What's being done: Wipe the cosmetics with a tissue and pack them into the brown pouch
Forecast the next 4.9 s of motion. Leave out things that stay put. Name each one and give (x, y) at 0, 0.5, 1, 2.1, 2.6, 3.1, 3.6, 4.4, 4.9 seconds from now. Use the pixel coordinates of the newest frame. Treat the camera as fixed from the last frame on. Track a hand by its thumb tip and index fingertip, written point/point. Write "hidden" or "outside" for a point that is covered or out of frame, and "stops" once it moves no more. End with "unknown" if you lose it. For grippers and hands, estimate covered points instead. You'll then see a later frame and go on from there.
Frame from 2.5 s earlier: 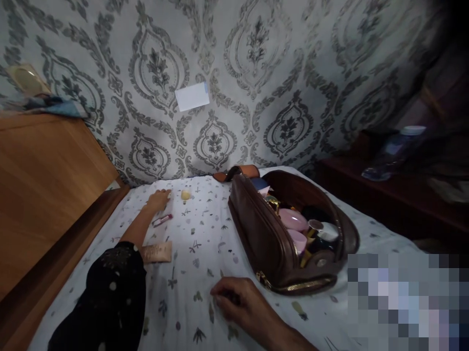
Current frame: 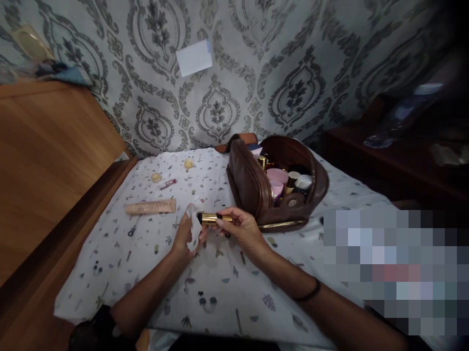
white tissue: (193, 224) (234, 212) (286, 197) (286, 202) (286, 202) (285, 203) (288, 199) (278, 200) (198, 184)
gold and black cosmetic bottle: (215, 219) (219, 221) (287, 165) (242, 187) (237, 184) (237, 187) (242, 184) hidden hidden
right hand: (216, 220)/(218, 216) (243, 219)/(235, 212) (355, 126)/(357, 127) (277, 165)/(273, 169) (274, 168)/(270, 168) (274, 167)/(267, 157) (274, 169)/(261, 161) (273, 168)/(258, 160) (295, 157)/(280, 156)

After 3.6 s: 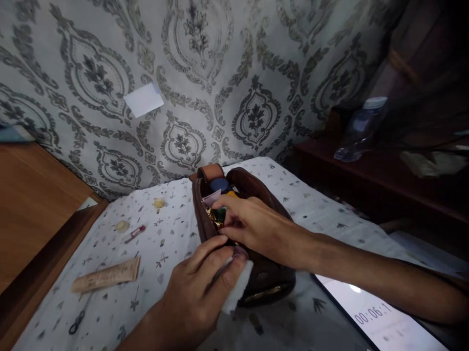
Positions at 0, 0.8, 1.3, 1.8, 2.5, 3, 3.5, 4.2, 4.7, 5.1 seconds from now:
white tissue: (237, 287) (222, 294) (151, 245) (140, 229) (168, 282) (164, 283) (170, 290) (181, 301) (163, 338) outside
pink lip gloss tube: (135, 234) (135, 234) hidden hidden (198, 283) (203, 286) (192, 292) (190, 290) (188, 289) (194, 278)
left hand: (226, 277)/(243, 257) (203, 286)/(233, 262) (147, 235)/(153, 221) (141, 233)/(138, 232) (162, 287)/(166, 284) (157, 295)/(161, 296) unknown
right hand: (226, 226)/(210, 216) (225, 224)/(207, 213) (227, 232)/(212, 229) outside (156, 325)/(167, 299) (161, 329)/(167, 308) (151, 347)/(161, 318) (167, 322)/(172, 295) (158, 334)/(164, 299) (164, 314)/(169, 299)

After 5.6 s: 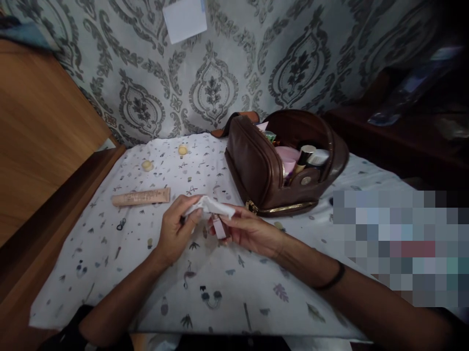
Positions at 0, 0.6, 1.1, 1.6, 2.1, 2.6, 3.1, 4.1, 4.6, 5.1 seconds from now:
white tissue: (209, 207) (204, 202) (212, 208) (263, 190) (302, 180) (307, 177) (305, 178) (310, 174) (308, 178) (306, 181)
pink lip gloss tube: (218, 226) (213, 220) (216, 221) (399, 123) (318, 107) (293, 139) (290, 138) (284, 136) (298, 116) (281, 139)
left hand: (199, 210)/(205, 197) (199, 208)/(205, 202) (208, 219)/(211, 212) (256, 190)/(252, 202) (266, 188)/(305, 153) (273, 187)/(304, 154) (262, 188)/(303, 153) (290, 183)/(304, 154) unknown
right hand: (222, 218)/(213, 210) (220, 216)/(211, 207) (221, 213)/(222, 198) (425, 129)/(457, 98) (321, 111)/(319, 105) (296, 143)/(297, 140) (285, 148)/(289, 149) (290, 141)/(278, 136) (306, 120)/(306, 117) (290, 142)/(283, 141)

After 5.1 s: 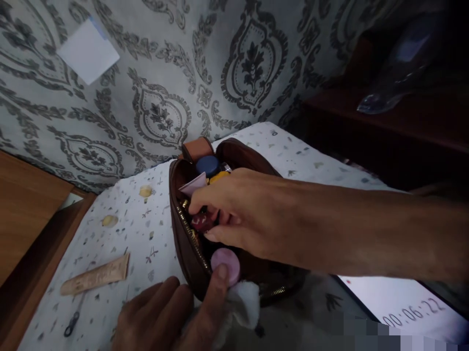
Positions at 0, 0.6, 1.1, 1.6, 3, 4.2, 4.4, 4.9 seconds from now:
white tissue: (242, 304) (233, 316) (226, 328) outside (124, 231) (131, 211) (132, 208) (127, 336)
small round yellow jar: (109, 220) (109, 220) (109, 220) (109, 220) (122, 224) (138, 238) stops
small round yellow jar: (146, 191) (146, 191) (146, 191) (146, 191) (146, 191) (146, 191) (137, 197) (169, 298)
left hand: (214, 329)/(220, 270) (189, 313)/(219, 264) (183, 321)/(217, 278) outside/(172, 330) (125, 228)/(129, 216) (149, 194)/(149, 186) (139, 202)/(143, 192) (129, 302)/(148, 285)
right hand: (213, 227)/(201, 228) (211, 230)/(202, 222) (217, 237)/(201, 225) unknown

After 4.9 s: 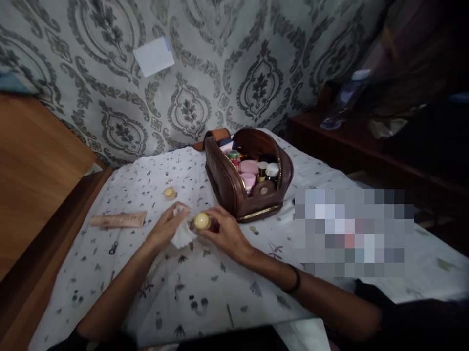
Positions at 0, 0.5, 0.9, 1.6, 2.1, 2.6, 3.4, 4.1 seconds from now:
white tissue: (182, 231) (203, 239) (201, 238) (193, 243) (191, 247) (190, 249) (186, 245) (189, 248)
small round yellow jar: (202, 221) hidden hidden (194, 228) (194, 230) (194, 235) (194, 240) (202, 242)
left hand: (190, 207)/(190, 212) (207, 241)/(215, 221) (203, 241)/(209, 221) (204, 239)/(195, 213) (195, 233)/(195, 213) (192, 234)/(197, 221) (187, 228)/(194, 222) (194, 222)/(192, 237)
right hand: (200, 231)/(198, 218) (206, 236)/(208, 233) (203, 237)/(204, 233) (198, 240)/(196, 221) (197, 240)/(194, 216) (196, 237)/(194, 229) (195, 245)/(197, 232) (206, 254)/(197, 234)

